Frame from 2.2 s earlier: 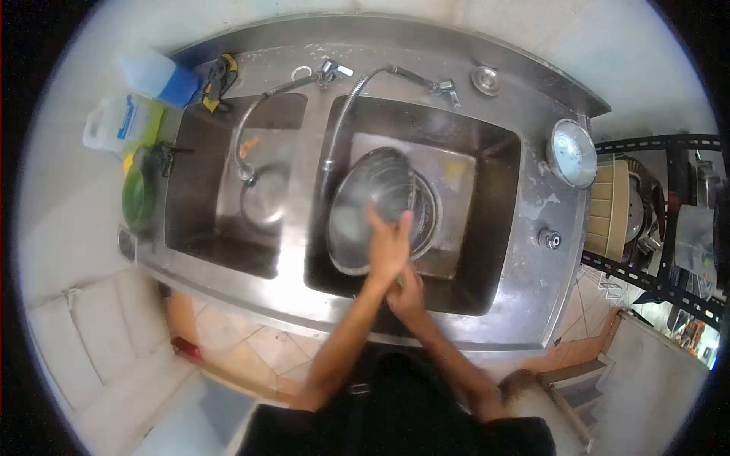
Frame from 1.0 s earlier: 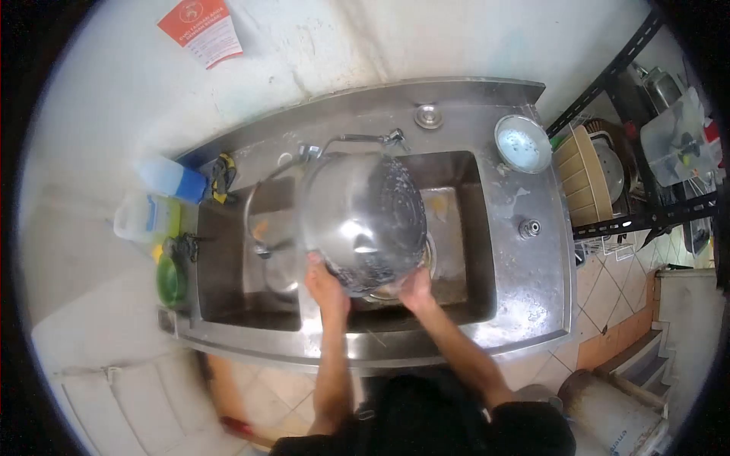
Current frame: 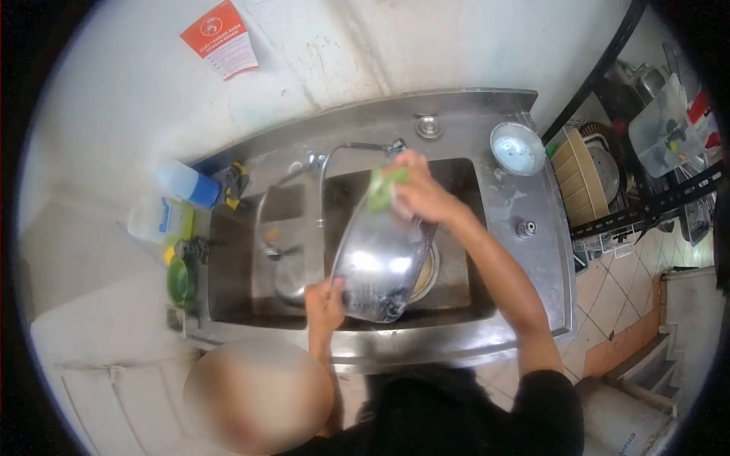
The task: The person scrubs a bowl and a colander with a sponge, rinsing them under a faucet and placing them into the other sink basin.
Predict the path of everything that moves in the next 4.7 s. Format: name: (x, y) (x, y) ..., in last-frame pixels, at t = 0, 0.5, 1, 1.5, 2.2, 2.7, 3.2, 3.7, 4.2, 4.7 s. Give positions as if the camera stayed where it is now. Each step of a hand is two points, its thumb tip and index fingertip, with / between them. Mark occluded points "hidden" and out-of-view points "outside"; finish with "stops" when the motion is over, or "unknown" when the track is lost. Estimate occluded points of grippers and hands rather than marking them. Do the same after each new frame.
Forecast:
large steel bowl: (382, 256) (328, 178) (381, 256) (206, 303) (266, 245) (235, 245) (243, 253) (235, 267) (254, 248) (265, 245)
green sponge: (386, 188) (387, 250) (370, 208) (428, 262) (288, 252) (232, 214) (233, 210) (256, 244) (254, 235) (249, 240)
flexible faucet with wide spray head: (265, 199) (265, 199) (265, 199) (265, 199) (265, 199) (238, 202) (240, 197) (259, 227) (258, 219) (252, 222)
left hand: (342, 276)/(342, 288) (293, 233)/(317, 231) (372, 242)/(372, 245) (188, 314)/(190, 315) (291, 264)/(291, 258) (227, 235)/(233, 242) (218, 248)/(232, 249) (207, 261)/(219, 259) (279, 266)/(277, 261) (283, 270)/(286, 270)
right hand: (392, 191)/(384, 187) (375, 250)/(367, 245) (381, 209)/(372, 191) (427, 257)/(424, 254) (281, 252)/(282, 236) (221, 204)/(223, 200) (225, 201)/(227, 197) (247, 233)/(247, 229) (244, 226)/(246, 224) (240, 232)/(242, 228)

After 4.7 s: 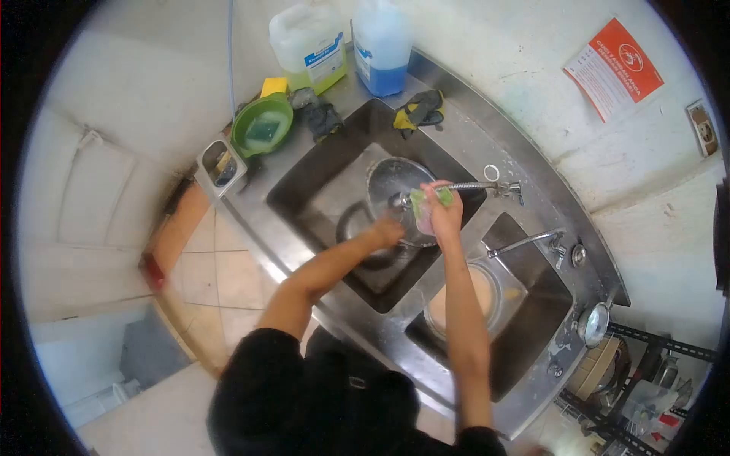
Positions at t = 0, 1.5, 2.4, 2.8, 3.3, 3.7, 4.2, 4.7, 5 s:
large steel bowl: (399, 194) (393, 217) (400, 201) (390, 207) (366, 229) (381, 222) (381, 188) (392, 176) (377, 166)
green sponge: (429, 204) (431, 181) (443, 231) (445, 227) (437, 215) (455, 183) (456, 163) (468, 164) (473, 194)
flexible faucet with wide spray head: (444, 189) (451, 165) (463, 209) (463, 207) (456, 195) (464, 170) (468, 153) (479, 153) (479, 185)
left hand: (396, 234)/(395, 234) (368, 255)/(365, 254) (407, 249)/(398, 236) (391, 246)/(388, 234) (352, 260)/(351, 248) (409, 205)/(395, 202) (361, 165)/(357, 183) (390, 171)/(378, 162) (417, 186)/(417, 175)
right hand: (428, 186)/(432, 184) (429, 168)/(440, 170) (439, 215)/(442, 213) (440, 214)/(447, 212) (434, 199)/(444, 197) (457, 163)/(456, 160) (460, 142)/(462, 142) (475, 142)/(473, 141) (476, 173)/(477, 170)

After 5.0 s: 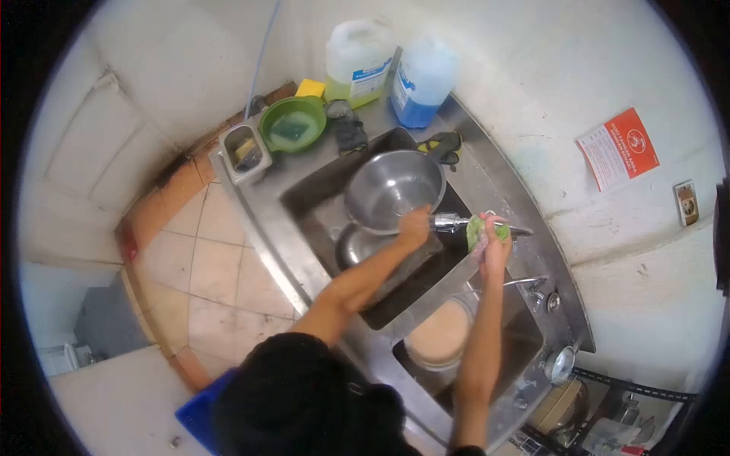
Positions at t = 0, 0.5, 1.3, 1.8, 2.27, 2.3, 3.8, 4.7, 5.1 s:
large steel bowl: (395, 192) (402, 209) (391, 243) (389, 236) (400, 229) (400, 229) (398, 260) (361, 197) (436, 229)
green sponge: (481, 234) (453, 259) (474, 265) (460, 254) (446, 247) (446, 246) (489, 238) (458, 273) (457, 294)
flexible faucet with wide spray head: (487, 227) (465, 250) (482, 255) (470, 248) (460, 243) (460, 242) (494, 231) (468, 263) (485, 250)
left hand: (428, 217)/(429, 207) (403, 193)/(393, 197) (344, 238)/(345, 247) (346, 235)/(354, 236) (370, 216)/(368, 225) (371, 216)/(367, 225) (410, 256)/(403, 251) (295, 213)/(304, 205) (353, 210)/(353, 185)
right hand: (488, 216)/(489, 214) (459, 244)/(461, 243) (481, 250)/(481, 250) (464, 240)/(467, 240) (449, 236)/(455, 235) (450, 235)/(456, 233) (495, 221)/(493, 222) (459, 264)/(456, 260) (461, 291)/(467, 286)

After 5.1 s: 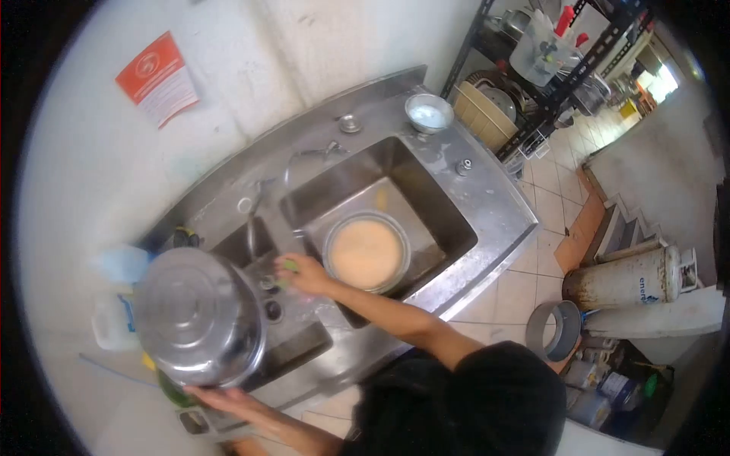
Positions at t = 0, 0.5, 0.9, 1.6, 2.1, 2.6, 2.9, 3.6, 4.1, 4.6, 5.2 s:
large steel bowl: (201, 318) (438, 183) (517, 211) (509, 209) stops
green sponge: (285, 272) (502, 271) (567, 322) (556, 282) (506, 289) (476, 284) (478, 285) (455, 256) (453, 246) (458, 253) (452, 244)
flexible faucet with wide spray head: (252, 242) (252, 242) (252, 242) (252, 242) (252, 242) (252, 242) (252, 242) (289, 218) (266, 228) stops
flexible faucet with narrow nozzle: (292, 158) (292, 158) (292, 158) (292, 158) (292, 158) (344, 166) (294, 182) (290, 171) stops
left hand: (189, 384)/(185, 369) (372, 222)/(357, 211) (474, 203)/(486, 206) (392, 241)/(379, 243) (333, 218)/(322, 212) (352, 183)/(355, 188) (307, 221)/(287, 211) (292, 218)/(305, 220) (346, 264)/(329, 263) (324, 252)/(319, 249) (331, 264)/(321, 253)
right hand: (281, 270)/(280, 258) (506, 258)/(504, 257) (570, 311)/(570, 312) (553, 271)/(551, 270) (500, 278)/(500, 277) (474, 269)/(474, 265) (477, 269)/(478, 266) (453, 243)/(451, 242) (450, 236)/(449, 235) (453, 241)/(453, 242) (454, 225)/(448, 232)

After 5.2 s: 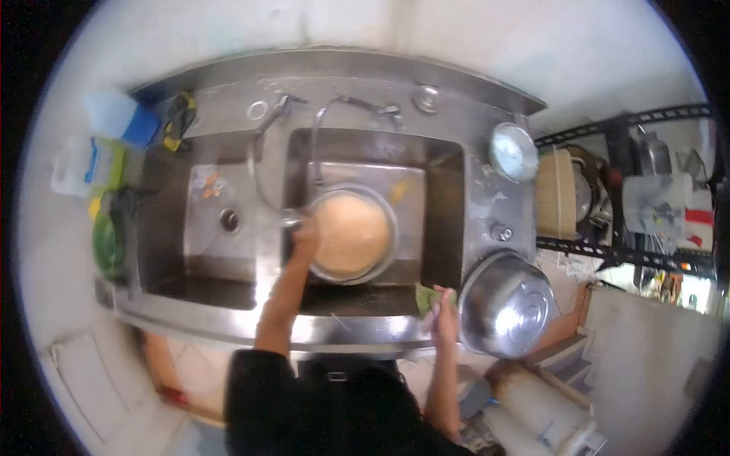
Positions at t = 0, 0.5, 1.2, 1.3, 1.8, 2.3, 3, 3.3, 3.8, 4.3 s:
green sponge: (431, 301) (531, 144) (514, 151) (518, 150) (329, 203) (519, 142) (505, 136) (386, 181) (353, 200) (373, 192)
left hand: (309, 221)/(307, 206) (319, 222)/(316, 212) (320, 220)/(313, 205) (324, 222)/(318, 205) (326, 232)/(319, 206) (326, 227)/(324, 202) (340, 218)/(335, 200) (359, 220)/(353, 202) (342, 226)/(345, 205) (345, 226)/(350, 205)
right hand: (447, 288)/(437, 286) (522, 142)/(530, 140) (516, 145)/(523, 143) (521, 142)/(529, 137) (337, 198)/(337, 184) (508, 144)/(516, 148) (513, 140)/(521, 133) (388, 188)/(397, 169) (362, 203)/(356, 193) (371, 200)/(367, 184)

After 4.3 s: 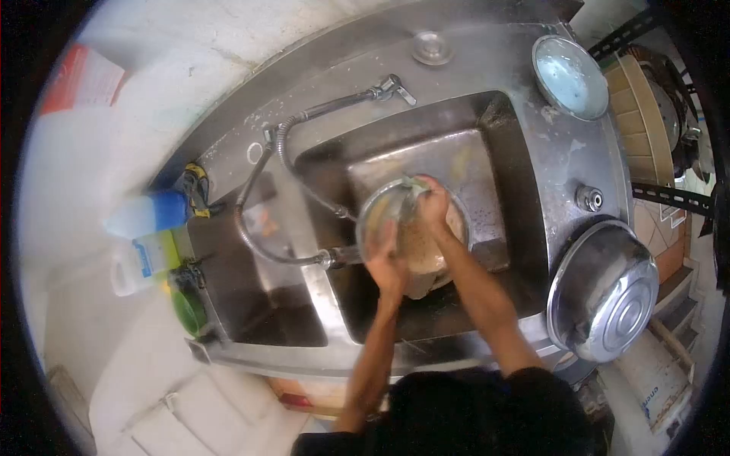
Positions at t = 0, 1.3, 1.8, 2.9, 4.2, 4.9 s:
green sponge: (416, 187) (383, 225) (424, 197) (410, 202) (407, 203) (353, 251)
round mesh colander: (413, 242) (409, 242) (413, 245) (402, 261) (405, 267) (410, 267)
left hand: (393, 241)/(390, 217) (382, 237)/(380, 221) (392, 239)/(398, 216) (367, 272)/(356, 257) (370, 261)/(368, 239) (375, 261)/(369, 241)
right hand: (417, 198)/(405, 181) (405, 226)/(391, 215) (423, 203)/(417, 184) (410, 195)/(406, 183) (406, 214)/(393, 199) (370, 239)/(355, 232)

